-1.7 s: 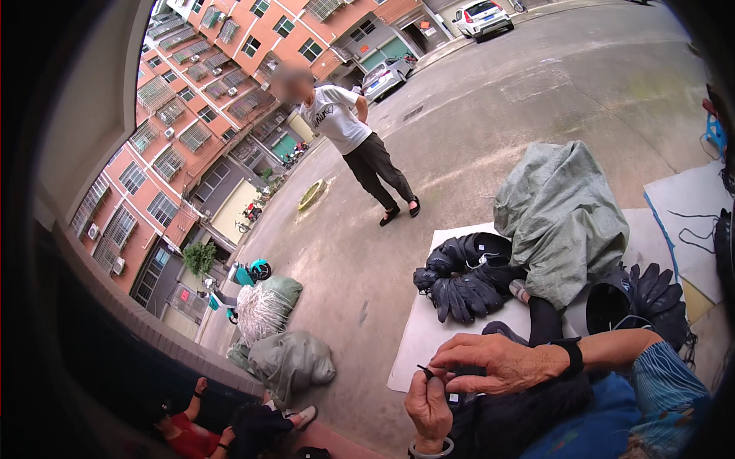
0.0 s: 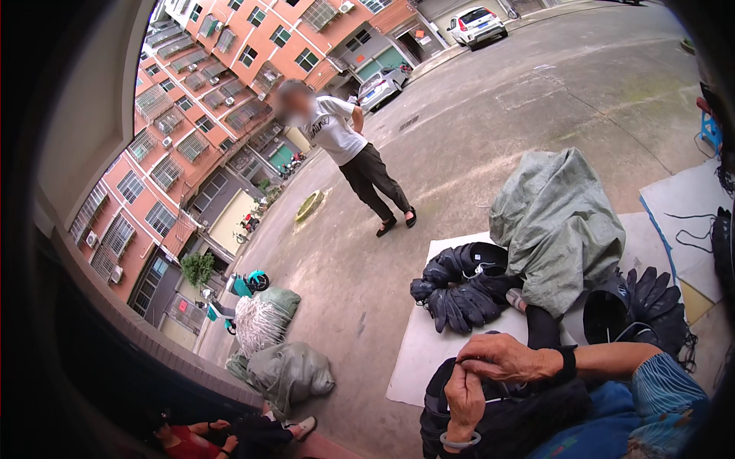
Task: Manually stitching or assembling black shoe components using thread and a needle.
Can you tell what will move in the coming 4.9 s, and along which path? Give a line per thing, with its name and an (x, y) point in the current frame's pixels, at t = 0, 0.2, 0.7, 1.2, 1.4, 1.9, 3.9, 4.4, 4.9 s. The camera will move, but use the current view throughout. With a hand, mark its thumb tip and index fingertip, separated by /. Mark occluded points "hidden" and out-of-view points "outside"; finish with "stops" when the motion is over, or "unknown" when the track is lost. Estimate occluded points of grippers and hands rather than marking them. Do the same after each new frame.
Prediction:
black shoelace: hidden hidden hidden hidden hidden (512, 366) (497, 352) (502, 359) (497, 365)
left hand: (471, 368)/(475, 359) (471, 366)/(477, 361) (472, 366)/(478, 361) (471, 365)/(479, 361) (468, 365)/(476, 359) (451, 375)/(456, 371) (466, 363)/(462, 356) (489, 373)/(489, 376) (488, 369)/(488, 372)
right hand: (468, 368)/(462, 359) (468, 368)/(463, 358) (468, 367)/(463, 359) (468, 367)/(463, 359) (468, 365)/(463, 357) (501, 314)/(495, 320) (519, 339)/(514, 336) (514, 348)/(517, 350) (513, 350)/(517, 350)

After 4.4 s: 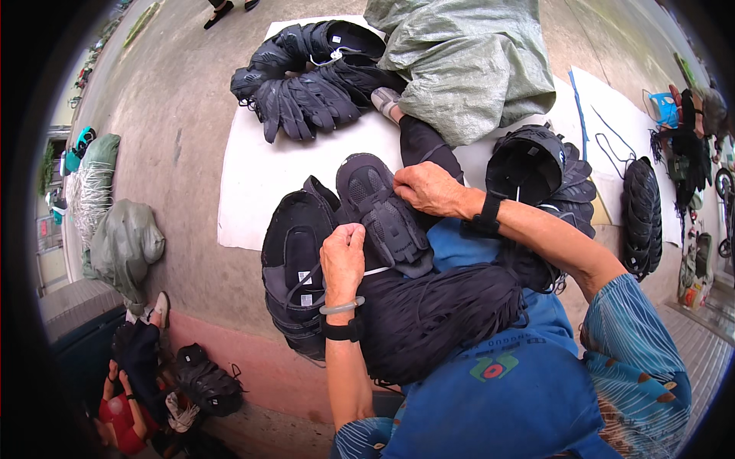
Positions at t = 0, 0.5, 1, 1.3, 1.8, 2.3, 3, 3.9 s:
black shoelace: (377, 203) (369, 212) (372, 207) (372, 204) (306, 242) (308, 249) (311, 258) (316, 260)
left hand: (357, 226)/(355, 229) (355, 221)/(353, 222) (351, 217)/(349, 219) (355, 215)/(353, 216) (356, 208)/(351, 208) (360, 206)/(352, 208) (361, 206)/(354, 209) (384, 209)/(366, 210)
right hand: (399, 189)/(401, 190) (396, 190)/(400, 190) (396, 193)/(400, 189) (397, 192)/(401, 188) (395, 192)/(399, 189) (392, 196)/(397, 192) (401, 216)/(405, 197) (407, 217)/(404, 205)

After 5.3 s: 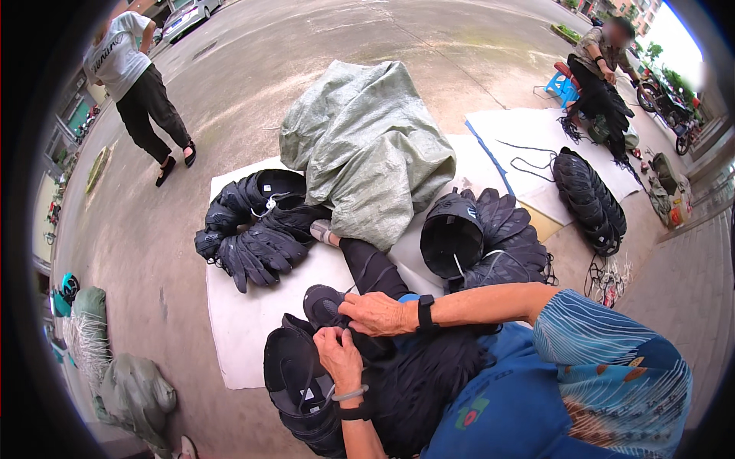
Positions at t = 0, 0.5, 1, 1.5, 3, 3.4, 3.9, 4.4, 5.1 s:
black shoe upper: (339, 314) (342, 329) (337, 325) (340, 324) (339, 324) (339, 321) (340, 320) (345, 330) (348, 324)
black shoelace: (312, 382) (308, 385) (308, 387) (309, 380) (308, 379) (308, 381) (309, 382) (396, 306) (476, 224)
left hand: (345, 332)/(339, 334) (331, 337)/(328, 334) (327, 328)/(323, 328) (329, 327)/(324, 326) (331, 339)/(325, 323) (332, 337)/(327, 326) (331, 335)/(323, 329) (318, 304)/(308, 305) (319, 303)/(312, 316)
right hand: (355, 326)/(351, 314) (345, 331)/(344, 327) (350, 333)/(348, 325) (337, 319)/(343, 313) (345, 332)/(346, 322) (339, 328)/(346, 319) (359, 345)/(362, 337) (323, 331)/(329, 331) (646, 89)/(638, 85)

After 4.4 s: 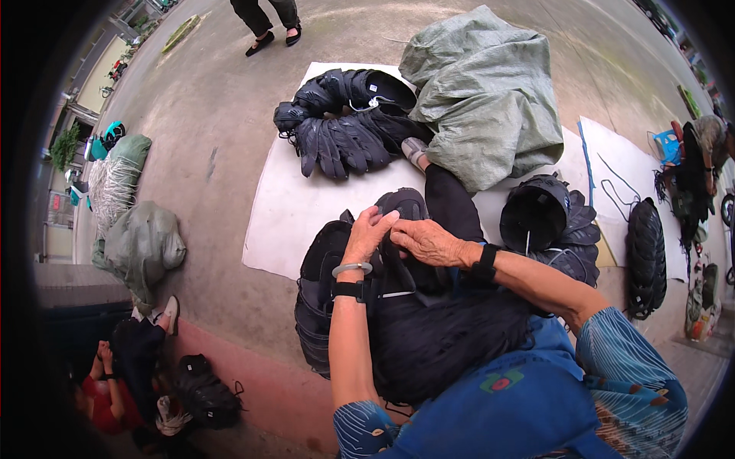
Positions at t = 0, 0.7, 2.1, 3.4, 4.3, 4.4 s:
black shoe upper: (409, 250) (410, 246) (411, 243) (402, 236) stops
black shoelace: (464, 251) (557, 216) (460, 220) hidden hidden hidden
left hand: (393, 213)/(377, 210) (394, 212)/(377, 224) (400, 216)/(385, 214) (407, 284)/(381, 242) (404, 278)/(383, 249) (407, 281)/(388, 247)

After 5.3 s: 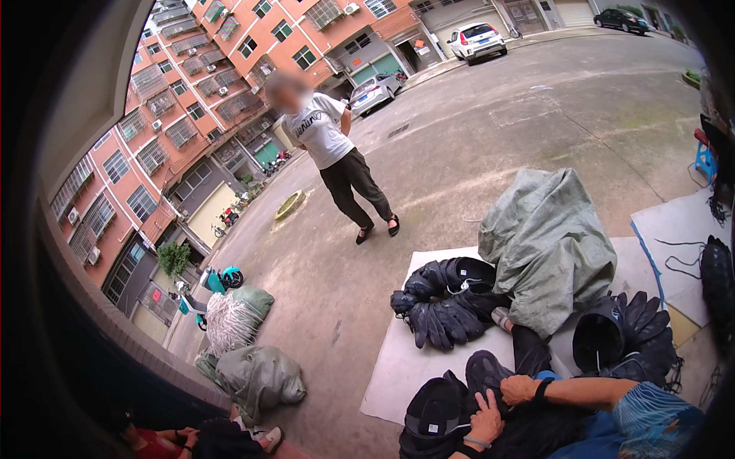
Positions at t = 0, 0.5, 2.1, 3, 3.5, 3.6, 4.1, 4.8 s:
black shoelace: hidden hidden (519, 357) (487, 383) (532, 386) (537, 382) (559, 352) (584, 332)
left hand: (503, 421)/(488, 391) (491, 401)/(485, 394) (493, 406)/(499, 416) (480, 403)/(486, 410) (443, 392)/(451, 395) (432, 392)/(438, 395) (422, 391)/(429, 399) (445, 400)/(450, 407)
right hand: (502, 401)/(509, 391) (511, 398)/(514, 394) (494, 389)/(484, 378) (502, 376)/(503, 374) (534, 347)/(538, 345) (561, 316)/(561, 318) (640, 244)/(630, 256) (638, 229)/(629, 237)

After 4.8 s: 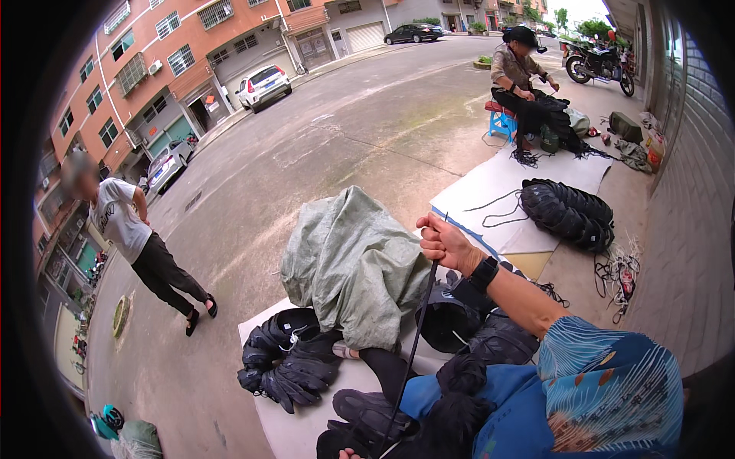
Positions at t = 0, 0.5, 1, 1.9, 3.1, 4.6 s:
black shoelace: (418, 330) (437, 360) (507, 425) (397, 443) (399, 431) (369, 413)
left hand: (339, 451)/(349, 454) (362, 453)/(365, 446) (373, 453)/(382, 448) (371, 441)/(385, 442) (369, 448)/(384, 450) (361, 426)/(360, 427)
right hand: (428, 214)/(421, 226) (458, 242)/(392, 292) (642, 371)/outside outside (381, 405)/(384, 409) (391, 402)/(389, 399)

